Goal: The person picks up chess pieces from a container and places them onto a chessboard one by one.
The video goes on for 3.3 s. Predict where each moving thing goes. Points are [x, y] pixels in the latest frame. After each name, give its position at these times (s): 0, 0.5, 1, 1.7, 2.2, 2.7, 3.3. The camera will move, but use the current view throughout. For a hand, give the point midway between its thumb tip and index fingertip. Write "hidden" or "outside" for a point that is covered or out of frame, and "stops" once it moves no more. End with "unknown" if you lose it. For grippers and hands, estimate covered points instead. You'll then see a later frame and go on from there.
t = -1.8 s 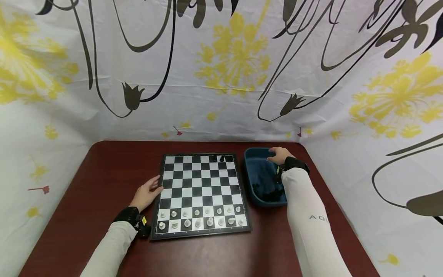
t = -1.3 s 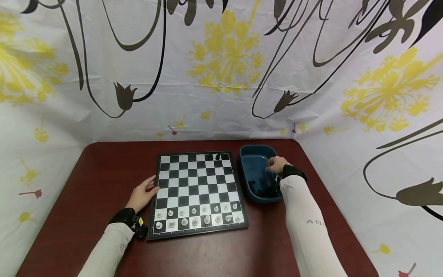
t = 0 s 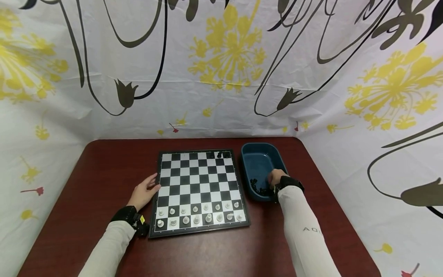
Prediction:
black chess rook: hidden hidden hidden [266, 169] [265, 164] [252, 155] [222, 147]
right hand: [273, 187] [274, 187] [271, 186] [270, 172] [269, 162] [256, 153] [226, 145]

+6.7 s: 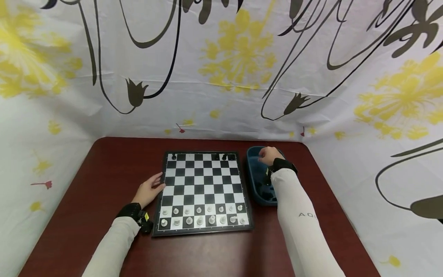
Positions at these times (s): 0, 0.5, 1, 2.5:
right hand: [262, 158] [266, 176] [262, 185] [266, 161]

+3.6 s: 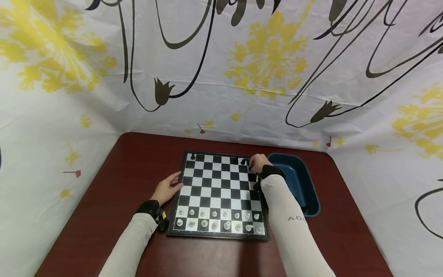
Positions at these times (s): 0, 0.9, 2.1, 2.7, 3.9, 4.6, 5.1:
black chess pawn: hidden hidden hidden hidden [280, 165] [251, 163] [244, 166]
right hand: [254, 169] [269, 165] [303, 199] [298, 201] [283, 168] [254, 164] [248, 167]

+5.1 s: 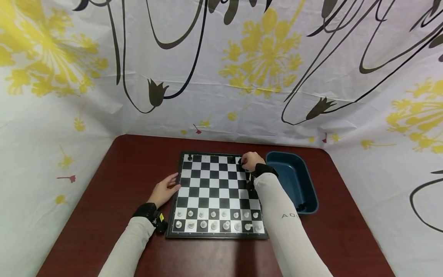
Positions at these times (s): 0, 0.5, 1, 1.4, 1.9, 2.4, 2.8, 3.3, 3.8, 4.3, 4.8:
black chess knight: hidden hidden hidden hidden hidden hidden hidden [290, 199] [291, 195] [292, 187] [288, 182]
right hand: [245, 166] [246, 166] [267, 161] [283, 167] [300, 177] [297, 189] [294, 203] [295, 202] [297, 197] [297, 186] [294, 183]

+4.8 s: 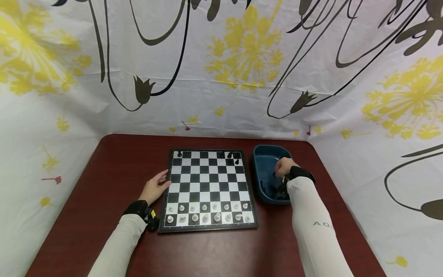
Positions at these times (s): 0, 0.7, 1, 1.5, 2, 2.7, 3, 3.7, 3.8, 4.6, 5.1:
black chess knight: [274, 174] [268, 161] [263, 156] [241, 147] [220, 145] [197, 151] [191, 153] stops
right hand: [280, 175] [271, 160] [267, 154] [243, 145] [224, 146] [200, 151] [193, 153] [189, 154] [189, 153] [231, 143] [261, 149]

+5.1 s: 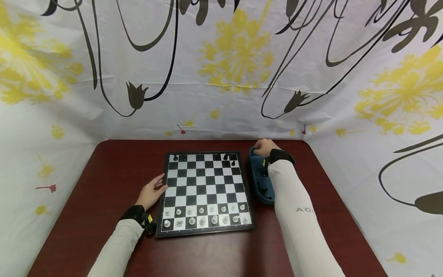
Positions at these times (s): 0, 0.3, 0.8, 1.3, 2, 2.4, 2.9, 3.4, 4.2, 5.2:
black chess pawn: hidden hidden hidden hidden [258, 182] [263, 175] [266, 159] [249, 155] [223, 156] [217, 163]
right hand: [256, 150] [270, 157] [273, 173] [264, 182] [263, 183] [267, 175] [270, 159] [254, 155] [227, 156] [221, 163]

